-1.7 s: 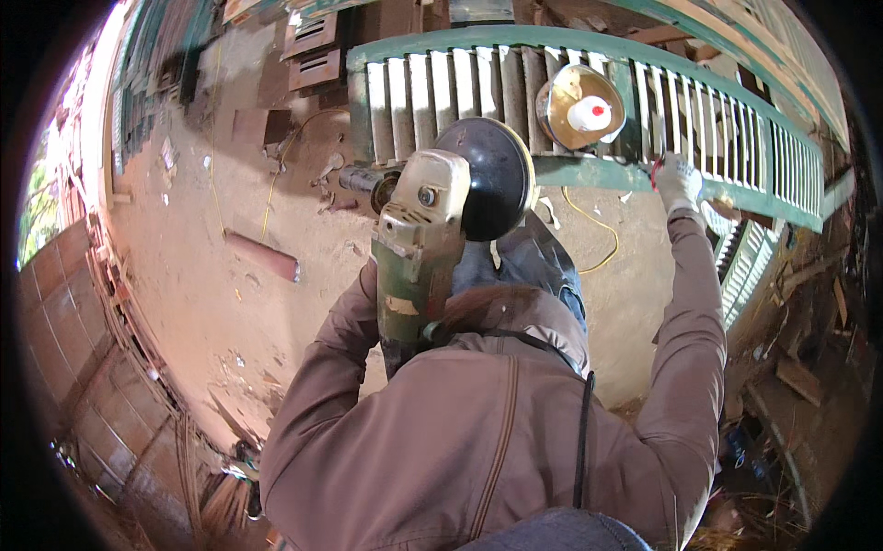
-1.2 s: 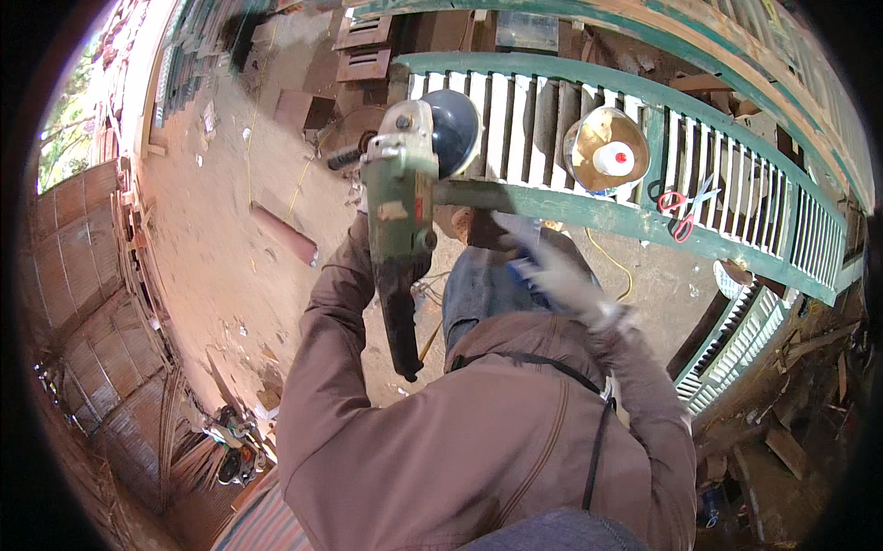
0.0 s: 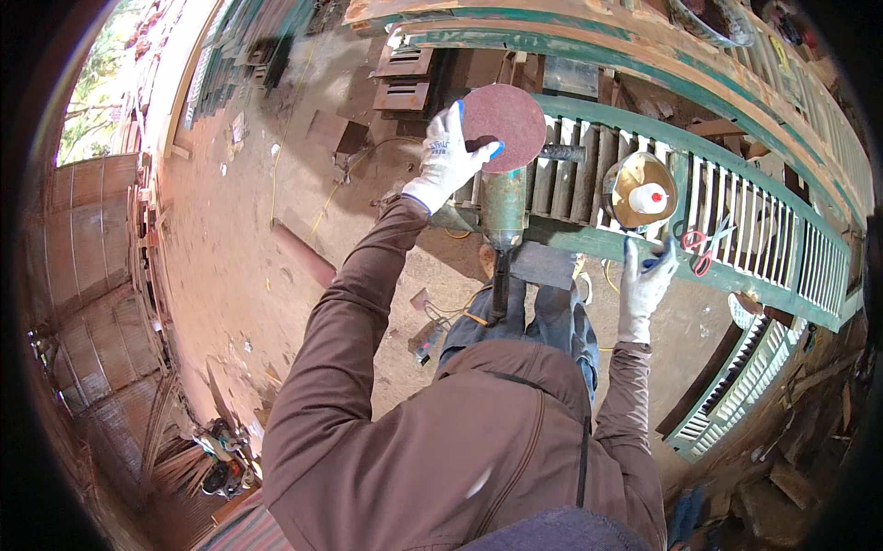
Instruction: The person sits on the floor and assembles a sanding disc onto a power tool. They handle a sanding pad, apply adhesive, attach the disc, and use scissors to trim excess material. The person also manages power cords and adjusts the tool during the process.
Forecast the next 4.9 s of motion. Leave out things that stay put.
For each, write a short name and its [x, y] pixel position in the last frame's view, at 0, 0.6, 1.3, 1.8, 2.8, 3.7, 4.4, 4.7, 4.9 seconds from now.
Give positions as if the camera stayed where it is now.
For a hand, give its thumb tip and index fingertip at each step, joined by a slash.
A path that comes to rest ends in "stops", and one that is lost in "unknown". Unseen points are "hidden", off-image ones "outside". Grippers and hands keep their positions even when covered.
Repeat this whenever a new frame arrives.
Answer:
white glue bottle with red nozzle: [648, 200] [649, 199] [650, 200] [569, 200] [567, 187] [603, 233] [645, 237] stops
left hand: [495, 148]/[458, 104] [537, 164]/[505, 92] [534, 158]/[507, 92] [530, 157]/[508, 93] [530, 156]/[508, 94] [526, 169]/[522, 100] [468, 160]/[472, 93] [487, 104]/[456, 75] [521, 125]/[481, 81]
right hand: [628, 244]/[670, 236] [631, 209]/[682, 204] [634, 202]/[671, 195] [559, 213]/[586, 183] [560, 197]/[584, 171] [590, 242]/[619, 225] [628, 242]/[652, 225] [630, 247]/[657, 231] [632, 240]/[664, 226]

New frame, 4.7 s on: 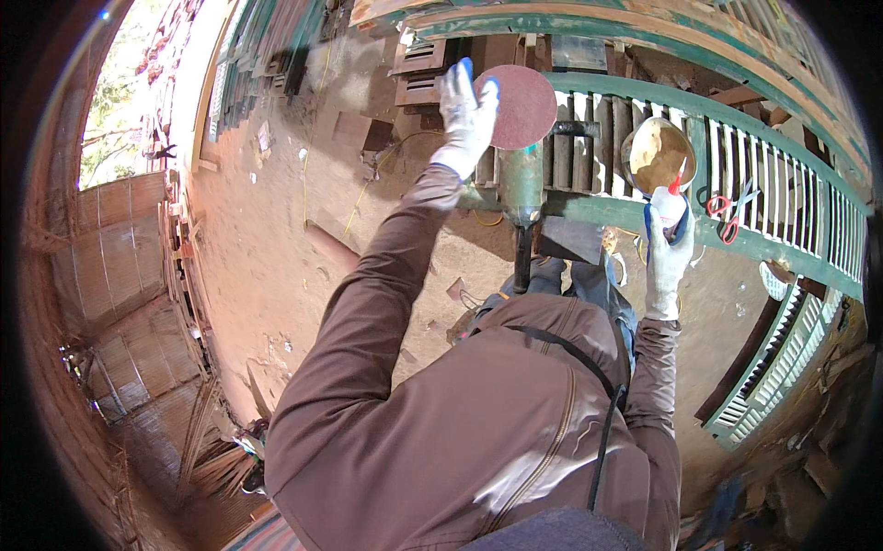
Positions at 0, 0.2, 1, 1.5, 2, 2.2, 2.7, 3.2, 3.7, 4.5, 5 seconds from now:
green angle grinder with sanding disc: [520, 174] [519, 174] [518, 175] [518, 176] [520, 157] [531, 120] [544, 106] [539, 99] [537, 117] [526, 170] [524, 174]
white glue bottle with red nozzle: [669, 205] [671, 200] [668, 172] stops
left hand: [495, 85]/[462, 61] [532, 102]/[488, 64] [545, 131]/[504, 68] [547, 129]/[499, 67] [536, 123]/[496, 75] [549, 130]/[504, 69] [553, 123]/[511, 66] [555, 121]/[514, 64] [542, 130]/[505, 74] [556, 121]/[496, 60] [552, 123]/[496, 62]
right hand: [651, 212]/[677, 195] [653, 205]/[684, 189] [589, 149]/[621, 114] [544, 108]/[550, 78] [540, 98]/[539, 74] [548, 99]/[546, 78] [559, 94]/[560, 67] [542, 88]/[541, 62] [527, 93]/[522, 74] [541, 88]/[551, 71] [563, 104]/[565, 92]

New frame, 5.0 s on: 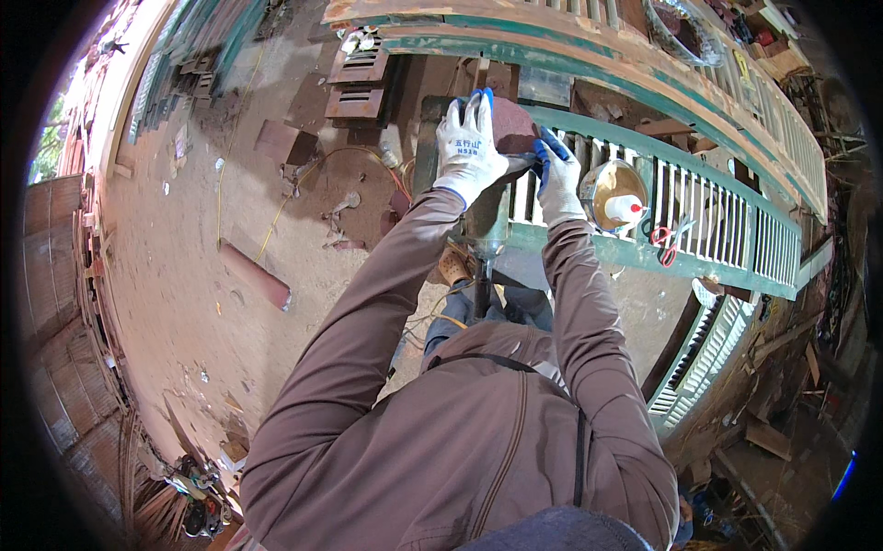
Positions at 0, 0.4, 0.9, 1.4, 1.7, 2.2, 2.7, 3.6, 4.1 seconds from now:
green angle grinder with sanding disc: [491, 207] [489, 212] [488, 216] [475, 221] [471, 216] [469, 247] [404, 367] [359, 450] [327, 364]
left hand: [526, 159]/[483, 91] [530, 149]/[484, 89] [509, 123]/[474, 89] [496, 179]/[441, 132] [436, 206]/[406, 177] [447, 420]/[457, 422] [460, 423]/[470, 420] [456, 417]/[460, 421] [457, 413]/[446, 417]
right hand: [536, 140]/[537, 128] [531, 152]/[537, 136] [585, 167]/[564, 161] [472, 289]/[484, 279] [470, 282]/[470, 285] [484, 249]/[484, 252] [437, 295]/[442, 295] [386, 399]/[386, 397] [361, 336]/[367, 337]

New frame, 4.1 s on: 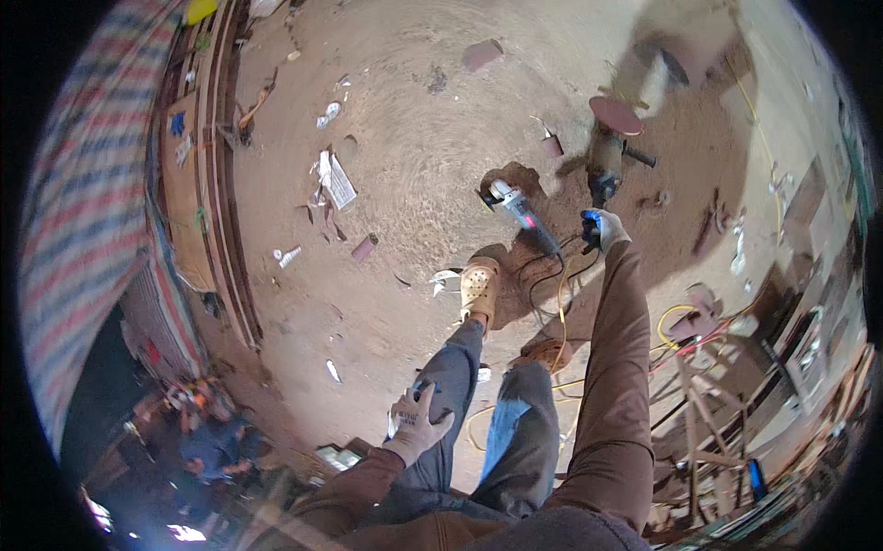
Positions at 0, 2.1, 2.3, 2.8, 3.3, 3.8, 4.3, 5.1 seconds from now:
green angle grinder with sanding disc: [607, 152] [572, 170] stops
yellow power cord: [560, 317] [463, 517] [514, 523] outside hidden outside outside hidden
left hand: [448, 417]/[432, 383] [719, 541]/[727, 546] [786, 471]/[781, 495] outside unknown
right hand: [589, 203]/[582, 212] [376, 529]/[383, 512] outside/[394, 541] unknown

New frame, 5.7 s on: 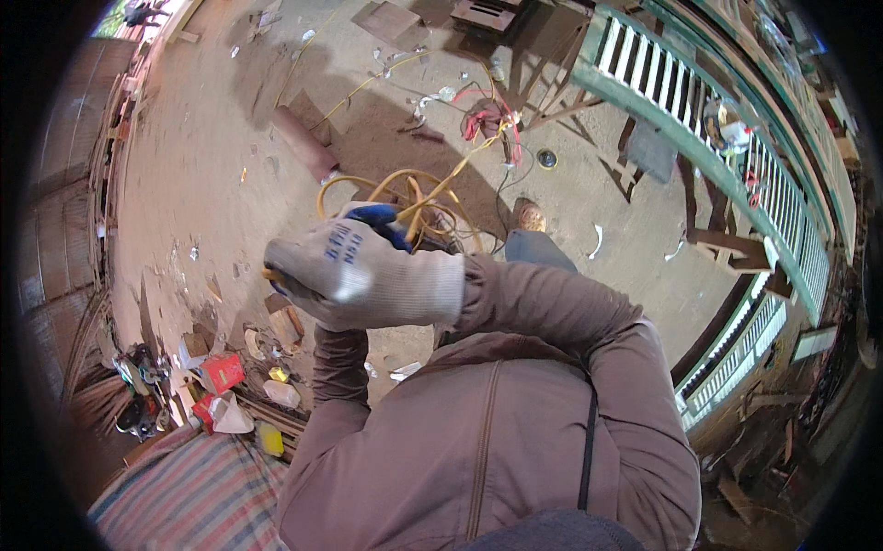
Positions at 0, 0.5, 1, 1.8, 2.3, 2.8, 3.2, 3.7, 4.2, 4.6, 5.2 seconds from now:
yellow power cord: [407, 200] [302, 154] [316, 124] [331, 76] [376, 28] [357, 25] [351, 49] [437, 48] [410, 69] [432, 78] [461, 110]
left hand: [290, 232]/[357, 191] [127, 216]/[137, 231] [218, 132]/[227, 135] [245, 83]/[255, 81] [285, 44]/[289, 46] [240, 70]/[245, 69] [264, 69]/[275, 67] [432, 59]/[442, 68] [376, 74]/[380, 80] [427, 103]/[424, 104] [479, 97]/[473, 101]
right hand: [292, 297]/[275, 259] [452, 145]/[455, 132] [455, 100]/[460, 100] [457, 93]/[461, 91] [485, 85]/[499, 96] [472, 36]/[479, 34] [449, 63]/[456, 62] [444, 70]/[450, 74] [511, 93]/[515, 100] [525, 117]/[529, 126] [512, 123]/[516, 135]

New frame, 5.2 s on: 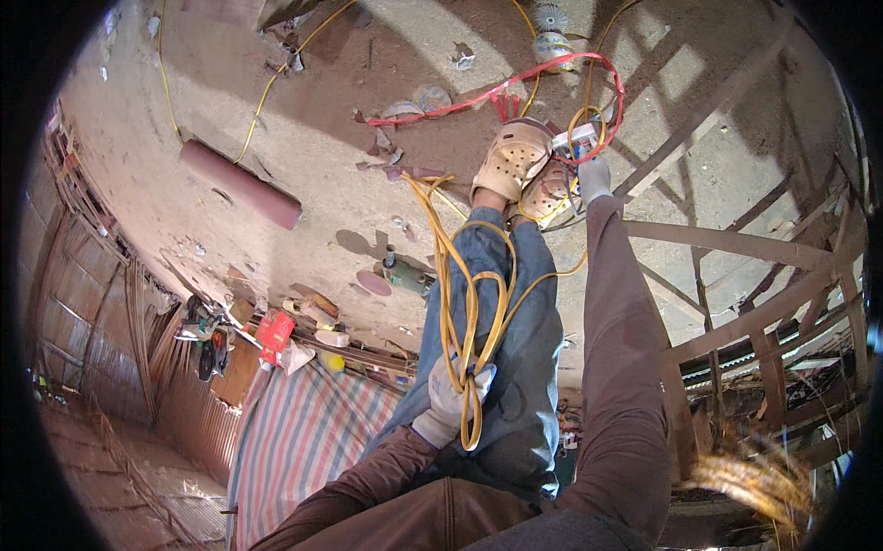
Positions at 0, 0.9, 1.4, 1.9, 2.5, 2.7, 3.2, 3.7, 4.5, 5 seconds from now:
yellow power cord: [466, 296] [402, 325] [398, 367] [410, 344] [325, 332] [309, 346] [325, 318] [335, 240] stops
left hand: [493, 369]/[482, 365] [318, 390]/[327, 416] [283, 428]/[296, 456] [305, 408]/[316, 436] [240, 464]/[248, 466] [234, 471]/[240, 471] [237, 432]/[239, 419] [372, 407]/[383, 396] [522, 435]/[523, 422] [546, 444]/[541, 430]
right hand: [579, 149]/[581, 163] [555, 203]/[584, 211] [563, 275]/[567, 268] [555, 378]/[558, 369] [382, 499]/[387, 473] [288, 512]/[271, 481] [458, 473]/[468, 445] [527, 517]/[544, 504] [615, 497]/[625, 488] [587, 467]/[596, 456]

